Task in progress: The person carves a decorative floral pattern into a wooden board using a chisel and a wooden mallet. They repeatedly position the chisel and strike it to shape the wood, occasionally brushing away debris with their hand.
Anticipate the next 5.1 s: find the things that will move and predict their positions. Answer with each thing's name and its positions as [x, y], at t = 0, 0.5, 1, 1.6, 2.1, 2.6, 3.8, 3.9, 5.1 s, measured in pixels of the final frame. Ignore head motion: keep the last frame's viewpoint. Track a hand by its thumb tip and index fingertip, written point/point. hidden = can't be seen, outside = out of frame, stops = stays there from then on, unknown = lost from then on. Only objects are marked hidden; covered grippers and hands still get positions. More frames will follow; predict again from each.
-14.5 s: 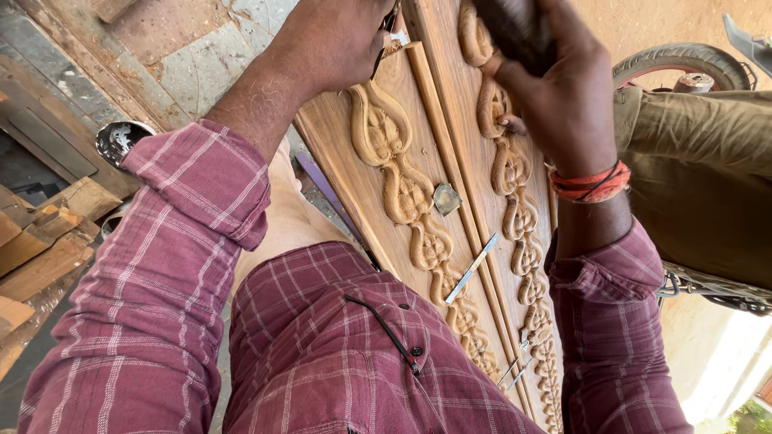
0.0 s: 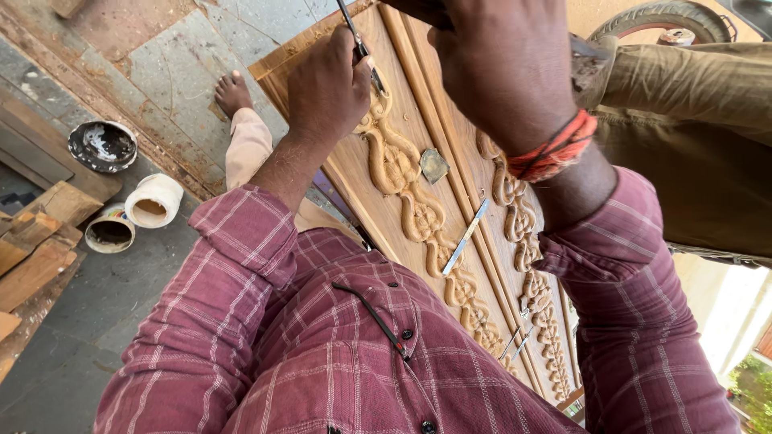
thin metal carving chisel: [361, 46] [368, 48] [376, 48] [383, 49] [390, 51] [396, 57] [387, 148] [395, 166] [411, 185]
dark wooden block mallet: hidden [472, 21] [486, 24] [491, 23] [493, 29] [489, 38] [493, 184] [493, 191] [486, 198]
left hand: [367, 55]/[347, 38] [372, 57]/[355, 42] [375, 59]/[360, 46] [382, 63]/[367, 38] [387, 68]/[374, 38] [396, 72]/[384, 52] [379, 174]/[380, 147] [390, 180]/[386, 165] [412, 165]/[392, 164]

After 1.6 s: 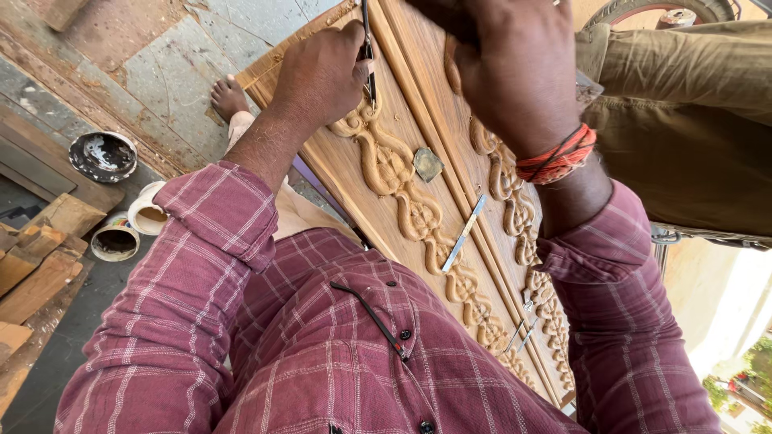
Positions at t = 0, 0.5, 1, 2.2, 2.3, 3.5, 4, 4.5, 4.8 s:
thin metal carving chisel: [368, 52] [375, 53] [381, 60] [377, 150] [387, 167] [404, 183] stops
dark wooden block mallet: [470, 24] [473, 30] [470, 39] [485, 180] [485, 186] [481, 196] stops
small gray-green piece of sandpaper: [427, 164] [427, 164] [427, 164] [427, 164] [427, 164] [426, 162] [374, 92] [375, 98] [366, 80]
left hand: [368, 65]/[352, 41] [374, 71]/[359, 40] [382, 74]/[369, 54] [371, 177]/[371, 150] [383, 182]/[378, 167] [404, 167]/[384, 166] [297, 66]/[274, 44] [280, 74]/[277, 58] [280, 78]/[277, 57]
right hand: [475, 43]/[466, 4] [478, 59]/[475, 4] [472, 74]/outside [465, 210]/[491, 195] [464, 214]/[489, 204] [430, 173]/[433, 152] [374, 94]/[379, 88] [361, 90]/[373, 83] [366, 90]/[370, 83]

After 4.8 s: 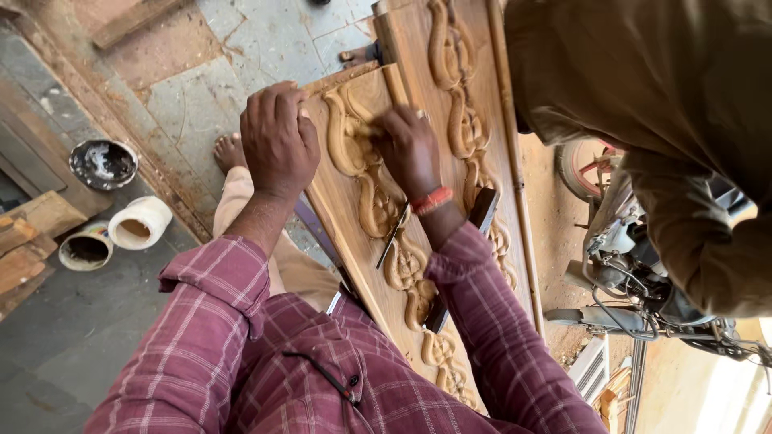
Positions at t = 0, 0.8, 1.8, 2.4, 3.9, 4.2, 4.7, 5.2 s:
small gray-green piece of sandpaper: [375, 131] [362, 112] hidden hidden [328, 106] [333, 102] [343, 145] [407, 104]
left hand: [299, 113]/[300, 95] [290, 109]/[276, 82] [290, 210]/[272, 184] [235, 210]/[230, 191] [296, 166]/[274, 130] stops
right hand: [374, 139]/[379, 133] [356, 106]/[368, 100] [361, 158]/[366, 161] [351, 181]/[357, 167] [336, 142]/[335, 115] [338, 132]/[336, 106] [353, 176]/[348, 156] [396, 129]/[392, 124]

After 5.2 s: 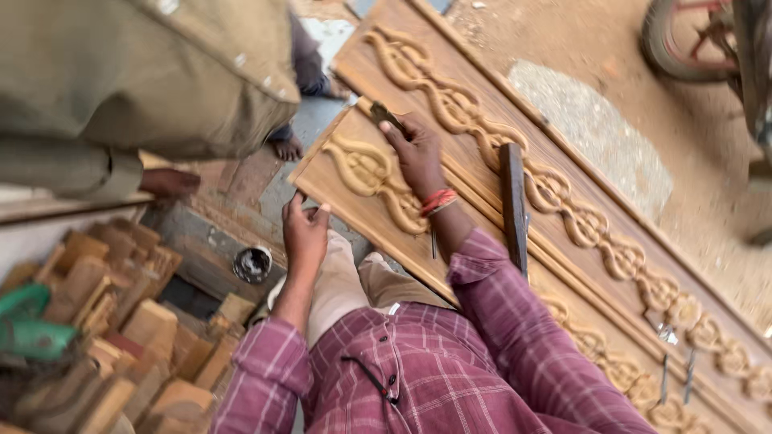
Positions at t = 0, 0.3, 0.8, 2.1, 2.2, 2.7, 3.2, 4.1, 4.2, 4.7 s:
thin metal carving chisel: [433, 237] [433, 237] [433, 237] [433, 237] [433, 237] [433, 237] [438, 231] [294, 113] [310, 108] [317, 83]
dark wooden block mallet: [514, 215] [514, 215] [514, 215] [514, 215] [514, 215] [514, 215] [514, 215] [530, 211] [532, 199] [410, 43]
small gray-green piece of sandpaper: [381, 115] [380, 156] [373, 147] [356, 128] [379, 140] [431, 156] [486, 173] [484, 170] [484, 170] hidden
left hand: [327, 207]/[304, 189] [332, 219]/[310, 202] [333, 237]/[318, 220] [327, 205]/[300, 193] [326, 200]/[300, 189] [318, 194]/[299, 186] [431, 239]/[422, 221] [320, 119]/[305, 98] [319, 96]/[313, 83] [326, 86]/[315, 77]
right hand: [377, 139]/[374, 137] [379, 161]/[362, 146] [384, 173]/[372, 150] [368, 143]/[355, 134] [379, 145]/[370, 139] [411, 168]/[405, 167] [499, 177]/[508, 152] [525, 225]/[523, 220] [519, 212]/[522, 215] [421, 103]/[430, 49]

